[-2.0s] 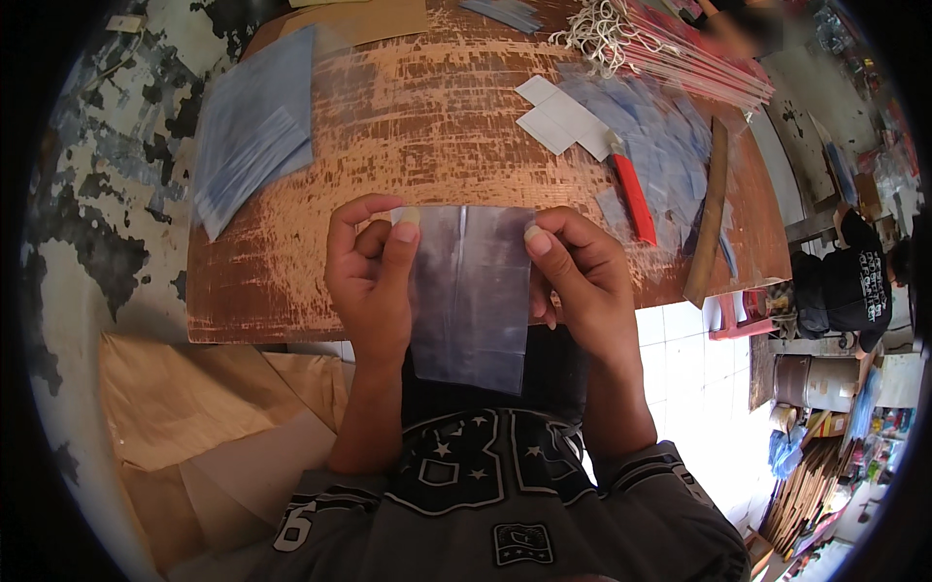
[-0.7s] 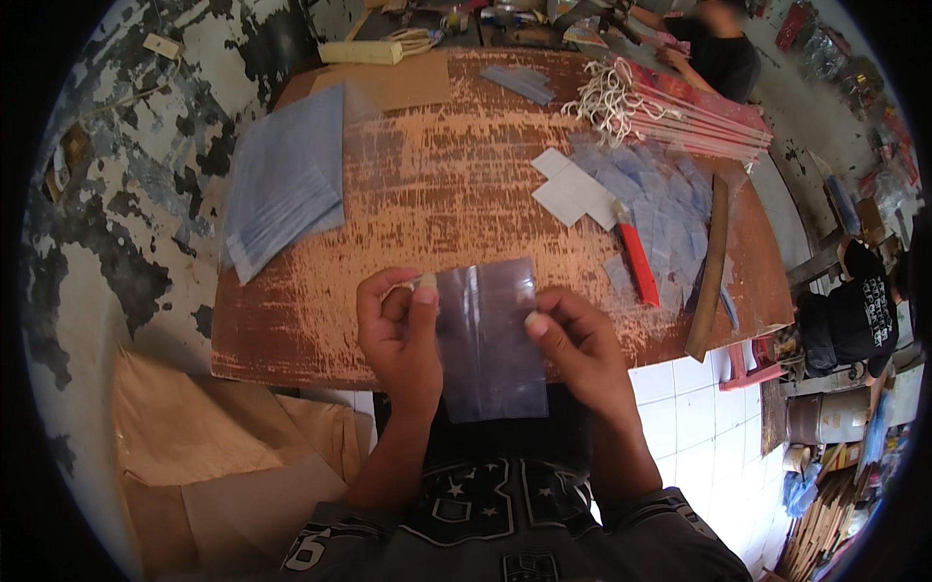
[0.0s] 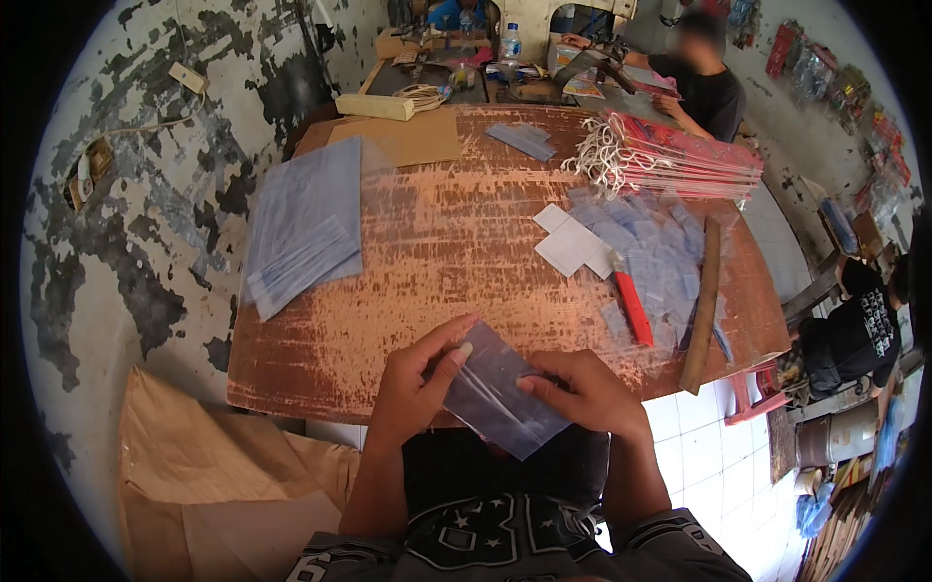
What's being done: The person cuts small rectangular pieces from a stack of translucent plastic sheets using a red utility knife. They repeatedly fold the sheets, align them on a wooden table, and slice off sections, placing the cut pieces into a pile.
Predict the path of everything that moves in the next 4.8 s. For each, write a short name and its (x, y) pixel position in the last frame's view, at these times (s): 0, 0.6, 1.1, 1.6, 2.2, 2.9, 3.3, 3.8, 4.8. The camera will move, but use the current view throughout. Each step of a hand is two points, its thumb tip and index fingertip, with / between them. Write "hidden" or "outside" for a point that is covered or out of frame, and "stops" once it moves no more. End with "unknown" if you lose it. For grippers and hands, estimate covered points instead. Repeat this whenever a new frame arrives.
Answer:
small stack of translucent plastic sheets: (501, 390) (488, 341) (500, 343) (480, 339) (486, 340) (481, 359) (478, 376) (482, 369) (461, 353)
left hand: (465, 352)/(469, 316) (425, 325)/(411, 293) (433, 333)/(421, 301) (415, 328)/(401, 297) (418, 328)/(405, 297) (424, 328)/(418, 293) (433, 335)/(431, 303) (433, 326)/(432, 296) (394, 314)/(413, 287)
right hand: (525, 383)/(535, 383) (548, 340)/(532, 329) (551, 343)/(543, 329) (535, 341)/(527, 354) (539, 347)/(529, 350) (543, 364)/(532, 379) (526, 382)/(528, 398) (530, 384)/(529, 392) (527, 370)/(524, 380)

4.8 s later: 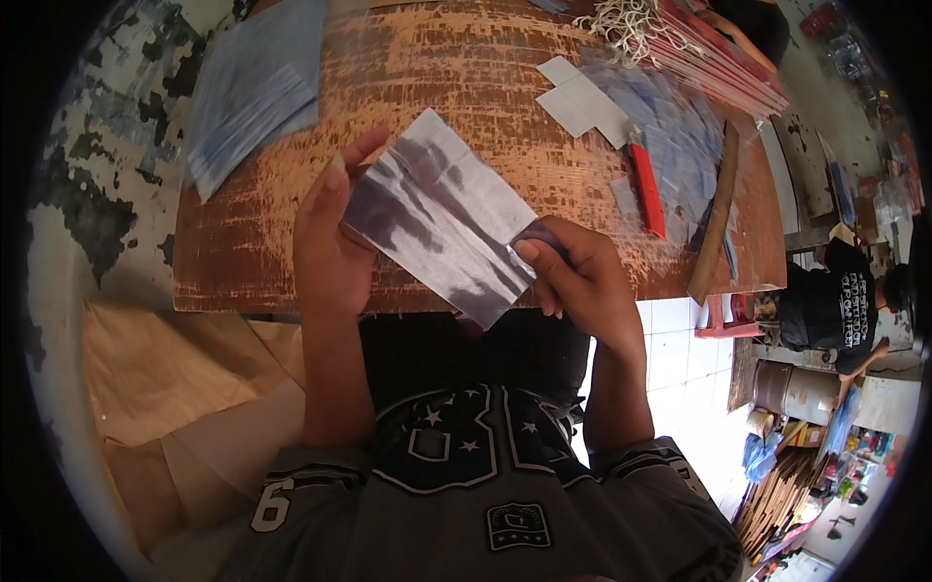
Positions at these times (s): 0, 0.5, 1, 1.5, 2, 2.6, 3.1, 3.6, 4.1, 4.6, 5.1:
small stack of translucent plastic sheets: (441, 218) (433, 196) (435, 204) (433, 203) (423, 201) (463, 226) (466, 220) (474, 197) (477, 179) stops
left hand: (352, 165)/(381, 131) (416, 190)/(422, 169) (436, 197)/(423, 174) (429, 198)/(423, 175) (421, 193)/(416, 169) (390, 162)/(404, 137) (441, 150)/(440, 138) (469, 136)/(465, 148) (476, 130)/(464, 132) stops
right hand: (525, 246)/(519, 259) (493, 243)/(490, 250) (502, 250)/(499, 257) (496, 257)/(499, 251) (494, 253)/(494, 249) (524, 267)/(522, 268) (524, 259)/(522, 263) (531, 226)/(526, 233) (526, 201)/(527, 209) (527, 201)/(526, 207) (529, 205)/(534, 200)

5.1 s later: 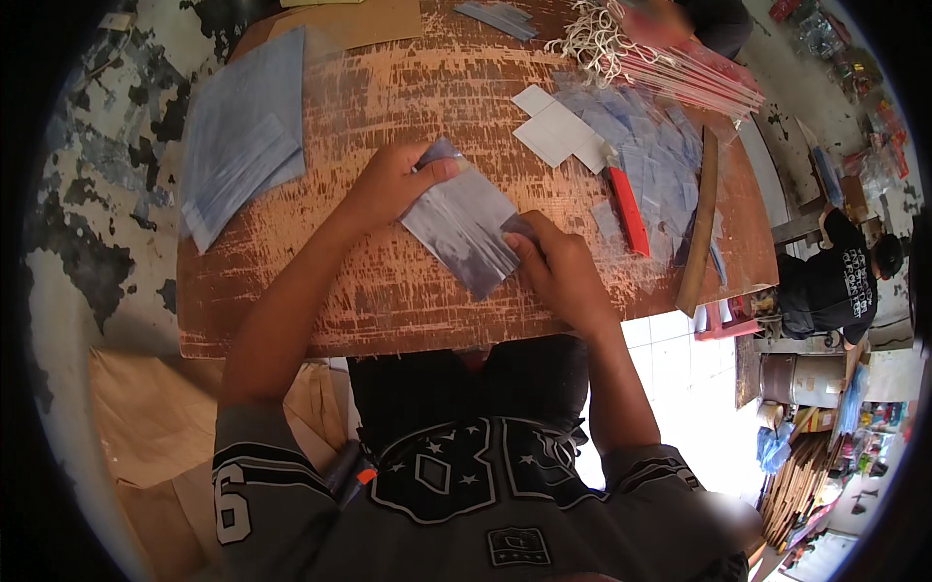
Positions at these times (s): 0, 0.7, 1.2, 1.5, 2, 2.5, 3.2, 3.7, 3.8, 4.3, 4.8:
small stack of translucent plastic sheets: (462, 220) (465, 179) (472, 196) (471, 198) (470, 192) (469, 214) (478, 213) (465, 202) (453, 206) (430, 227) (431, 241)
red utility knife: (626, 205) (626, 205) (626, 205) (626, 205) (626, 205) (626, 205) (626, 205) (626, 205) (626, 205) (623, 198) (646, 181)
left hand: (454, 166)/(445, 175) (425, 137)/(432, 142) (429, 201)/(428, 184) (427, 200)/(429, 185) (424, 175)/(429, 169) (408, 189)/(421, 185) (426, 196)/(436, 181) (407, 161)/(414, 170) (408, 151)/(408, 171) (419, 169)/(403, 178) (424, 182)/(411, 181)
right hand: (513, 239)/(517, 232) (523, 210)/(529, 218) (540, 215)/(539, 202) (542, 221)/(542, 202) (534, 230)/(533, 227) (553, 238)/(535, 241) (548, 242)/(542, 246) (527, 244)/(526, 255) (514, 249)/(515, 262) (599, 215)/(603, 208) (637, 193)/(641, 187)

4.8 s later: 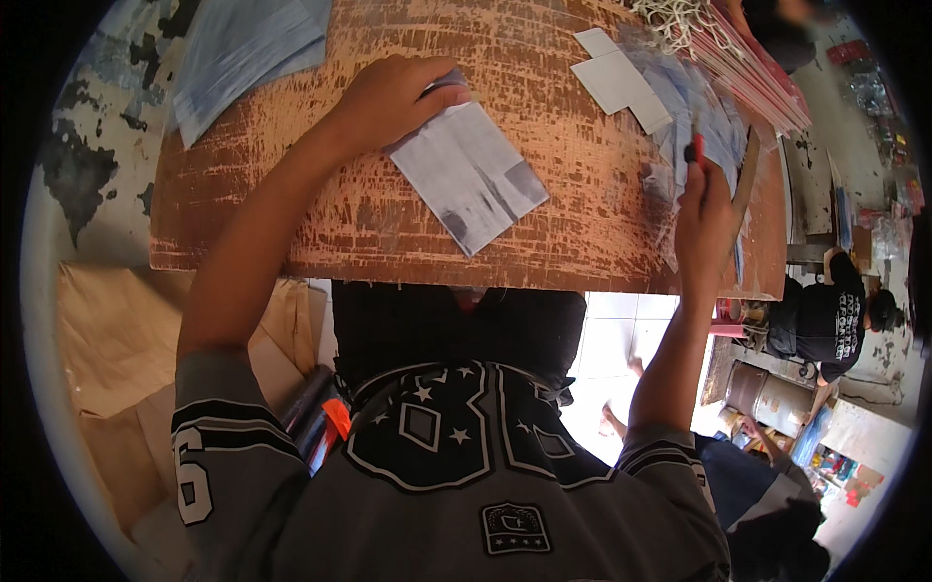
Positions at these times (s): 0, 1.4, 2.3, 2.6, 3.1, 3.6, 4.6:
small stack of translucent plastic sheets: (457, 162) (463, 171) (463, 172) (462, 172) (460, 167) (456, 163) (494, 121)
red utility knife: (698, 160) (540, 240) (561, 234) (634, 200) (648, 176) (658, 193) (658, 193)
left hand: (465, 95)/(448, 92) (472, 99)/(461, 87) (478, 95)/(464, 85) (470, 98)/(451, 94) (469, 100)/(448, 99) (470, 97)/(447, 101) (439, 111)/(433, 101)
right hand: (689, 169)/(691, 165) (567, 282)/(527, 218) (562, 259)/(553, 200) (628, 217)/(638, 182) (643, 183)/(666, 154) (520, 169)/(523, 149) (579, 144)/(575, 116)

